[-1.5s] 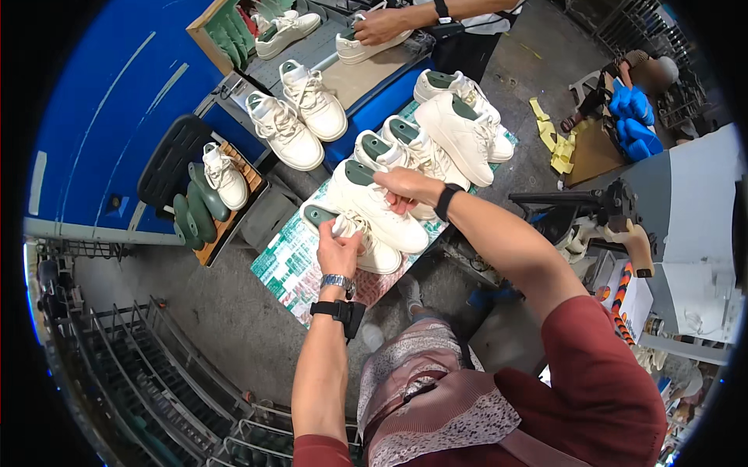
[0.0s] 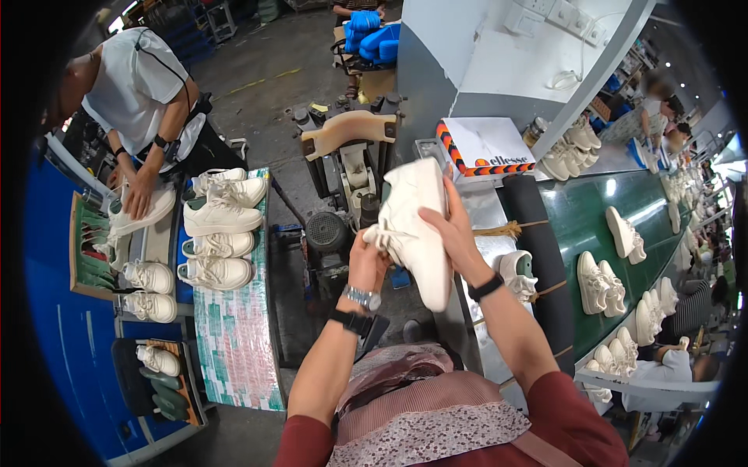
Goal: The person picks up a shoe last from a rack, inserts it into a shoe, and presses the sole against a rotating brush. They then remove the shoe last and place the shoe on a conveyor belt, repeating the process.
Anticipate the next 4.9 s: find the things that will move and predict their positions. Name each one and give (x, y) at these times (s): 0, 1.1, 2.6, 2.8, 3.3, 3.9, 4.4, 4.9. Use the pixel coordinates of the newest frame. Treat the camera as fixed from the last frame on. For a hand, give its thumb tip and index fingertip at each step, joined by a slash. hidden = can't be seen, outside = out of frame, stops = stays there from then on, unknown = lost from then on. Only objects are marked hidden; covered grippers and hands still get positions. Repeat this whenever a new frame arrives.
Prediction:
white sneaker: (415, 233) (391, 233) (492, 243) stops
white sneaker: (517, 278) (517, 278) (535, 285) (558, 290) (395, 222) (397, 245) (381, 216) (386, 225)
green shoe last: (524, 265) (524, 265) (538, 261) (549, 267) hidden hidden hidden hidden
left hand: (381, 238)/(381, 232) (368, 241)/(405, 225) (519, 299)/(518, 286) (522, 308)/(515, 298) (362, 220)/(377, 215) (389, 244)/(394, 245) (372, 222)/(388, 218) (371, 251)/(402, 247)
right hand: (427, 206)/(434, 185) (376, 238)/(400, 182) (537, 351)/(558, 342) (565, 319)/(550, 307) (386, 215)/(412, 172) (419, 249)/(441, 201) (372, 216)/(397, 161) (371, 239)/(397, 182)

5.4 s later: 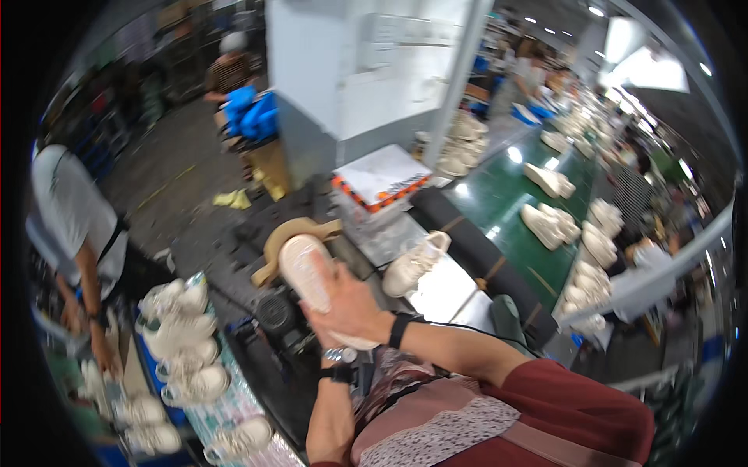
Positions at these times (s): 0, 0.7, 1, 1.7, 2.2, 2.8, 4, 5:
white sneaker: (415, 264) (415, 264) (415, 264) (517, 227) hidden hidden hidden (553, 206)
white sneaker: (325, 286) (346, 389) (408, 301) (483, 263) hidden hidden hidden (537, 230)
white sneaker: (240, 440) (240, 440) (240, 440) (240, 440) (240, 440) (240, 440) (240, 440) (357, 328)
white sneaker: hidden hidden hidden hidden hidden hidden (229, 412) (454, 291)
green shoe last: (506, 319) (506, 319) (503, 317) (498, 313) (509, 410) hidden hidden hidden
green shoe last: hidden (344, 293) (520, 282) (507, 332) (513, 415) hidden hidden hidden
green shoe last: hidden hidden hidden hidden hidden hidden (220, 456) (333, 314)
green shoe last: hidden hidden hidden hidden hidden hidden (195, 432) (450, 260)
left hand: (303, 311)/(326, 287) (340, 386)/(331, 374) (413, 303)/(401, 279) (495, 256)/(502, 235) (518, 394)/(502, 412) outside (253, 458)/outside (346, 347)/(333, 365)
right hand: (312, 311)/(322, 253) (352, 309)/(348, 266) (505, 301)/(535, 277) (479, 322)/(489, 318) (526, 431)/(514, 420) unknown

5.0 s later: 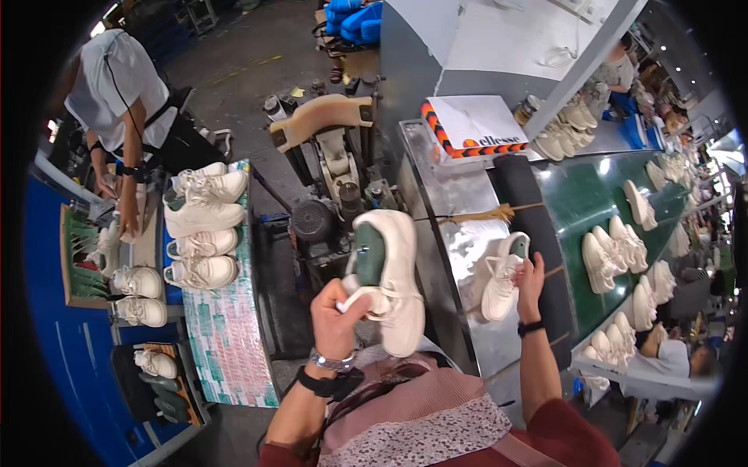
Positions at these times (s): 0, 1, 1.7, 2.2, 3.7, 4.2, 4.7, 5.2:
white sneaker: (388, 280) (375, 219) (388, 222) (333, 335) (479, 226) stops
white sneaker: (504, 278) (515, 271) (515, 271) (515, 271) (379, 210) (378, 220) (389, 223) (357, 330)
green shoe last: (369, 255) hidden hidden (364, 211) (501, 372) stops
green shoe last: (518, 248) hidden hidden (546, 254) hidden hidden hidden (347, 228)
left hand: (367, 295)/(344, 308) (371, 244)/(393, 246) (382, 235)/(419, 228) (307, 350)/(310, 332) (352, 212)/(391, 200) (375, 251)/(406, 259) (362, 220)/(403, 204) (329, 334)/(337, 311)
right hand: (525, 261)/(530, 252) (368, 215)/(370, 157) (373, 228)/(391, 173) (370, 195)/(334, 206) (360, 201)/(397, 146) (364, 217)/(380, 150) (360, 223)/(387, 156) (363, 215)/(345, 220)

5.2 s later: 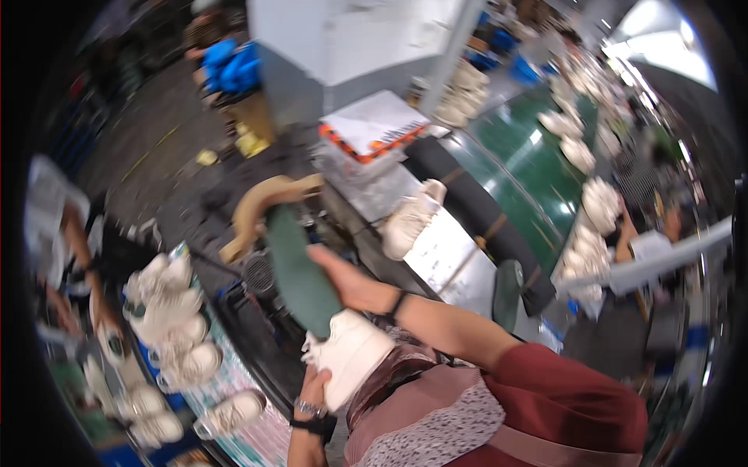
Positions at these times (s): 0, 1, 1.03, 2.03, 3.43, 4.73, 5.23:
white sneaker: (351, 356) hidden hidden hidden hidden (506, 183) (506, 183)
white sneaker: (230, 413) (230, 413) (230, 413) (230, 413) (230, 413) (322, 371) (378, 273)
white sneaker: hidden hidden hidden hidden (207, 395) (451, 253) (459, 247)
green shoe last: (506, 294) (502, 277) (502, 272) (491, 462) hidden hidden hidden
green shoe last: (300, 271) (515, 301) (515, 298) outside hidden hidden hidden
green shoe last: (206, 427) (206, 427) (206, 427) (206, 427) (206, 427) (294, 369) (335, 256)
green shoe last: hidden hidden hidden hidden (191, 405) (441, 238) (459, 227)
left hand: (329, 370)/(325, 348) (444, 219)/(429, 213) (451, 216)/(436, 209) (502, 455)/(502, 447) outside (336, 396)/(326, 408) (351, 296)/(339, 301)
right hand: (309, 253)/(295, 264) (483, 280)/(493, 278) (482, 277)/(492, 275) outside (231, 404)/(233, 390) (462, 247)/(458, 258) (387, 250)/(360, 245)

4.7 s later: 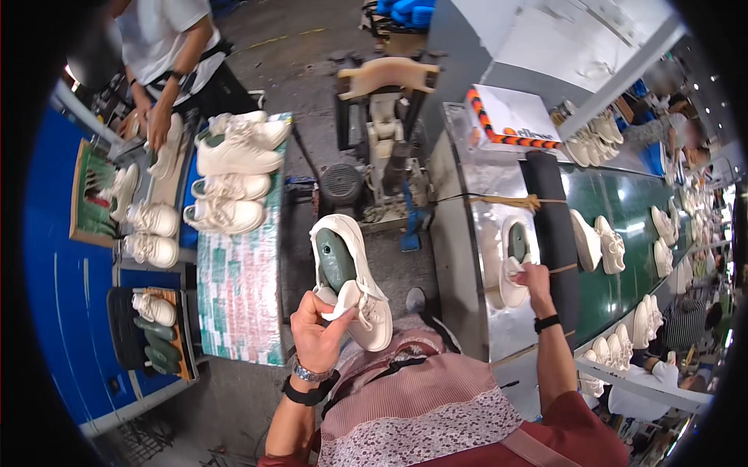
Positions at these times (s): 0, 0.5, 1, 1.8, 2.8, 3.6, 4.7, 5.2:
white sneaker: (353, 280) (459, 228) (419, 171) (408, 170) (451, 197) (506, 209) stops
white sneaker: (515, 262) (527, 258) (527, 258) (527, 258) (527, 258) (545, 278) (431, 183) (421, 178)
green shoe last: (334, 258) (434, 186) hidden hidden (512, 244) (548, 331) stops
green shoe last: (517, 242) (537, 242) (537, 242) (537, 242) (537, 242) (535, 241) hidden hidden
left hand: (350, 310)/(333, 315) (426, 230)/(412, 228) (393, 179)/(416, 178) (370, 212)/(407, 218) (444, 228)/(426, 205) (527, 268)/(520, 259) (408, 204)/(439, 211) (390, 189)/(422, 181)
right hand: (528, 261)/(518, 269) (477, 213)/(455, 197) (405, 159)/(425, 113) (399, 182)/(430, 134) (520, 258)/(499, 245) (566, 281)/(544, 267) (409, 180)/(435, 124) (399, 193)/(444, 143)

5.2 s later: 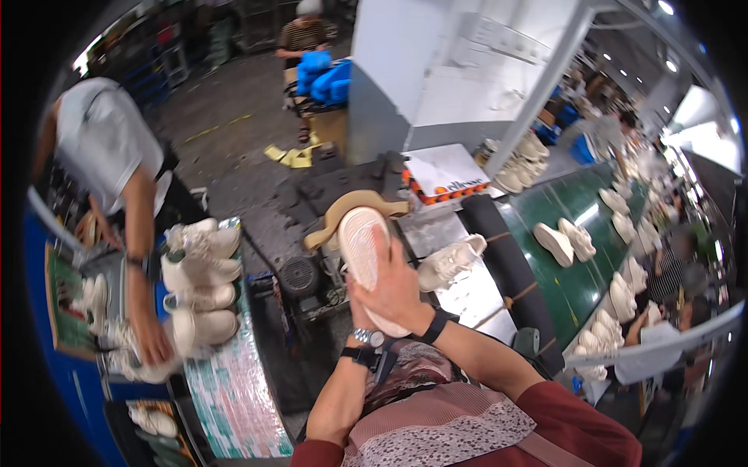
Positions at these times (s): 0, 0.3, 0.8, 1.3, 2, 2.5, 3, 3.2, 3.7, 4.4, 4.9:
white sneaker: (451, 262) (451, 262) (451, 262) (453, 251) (586, 264) hidden hidden hidden hidden hidden hidden
white sneaker: (372, 266) (367, 351) (407, 345) (460, 285) (569, 286) hidden hidden hidden hidden hidden hidden
green shoe last: (527, 343) (527, 343) (527, 343) (527, 343) (518, 345) outside hidden hidden hidden hidden hidden
green shoe last: hidden (348, 268) (451, 266) (519, 362) (504, 363) outside hidden hidden hidden hidden hidden
left hand: (347, 279)/(373, 262) (342, 368)/(346, 345) (385, 353)/(379, 329) (443, 286)/(448, 265) (528, 308)/(523, 299) outside outside outside outside unknown
right hand: (357, 284)/(384, 231) (412, 281)/(392, 279) (458, 300)/(464, 271) (510, 368)/(531, 369) (504, 346)/(505, 351) outside unknown

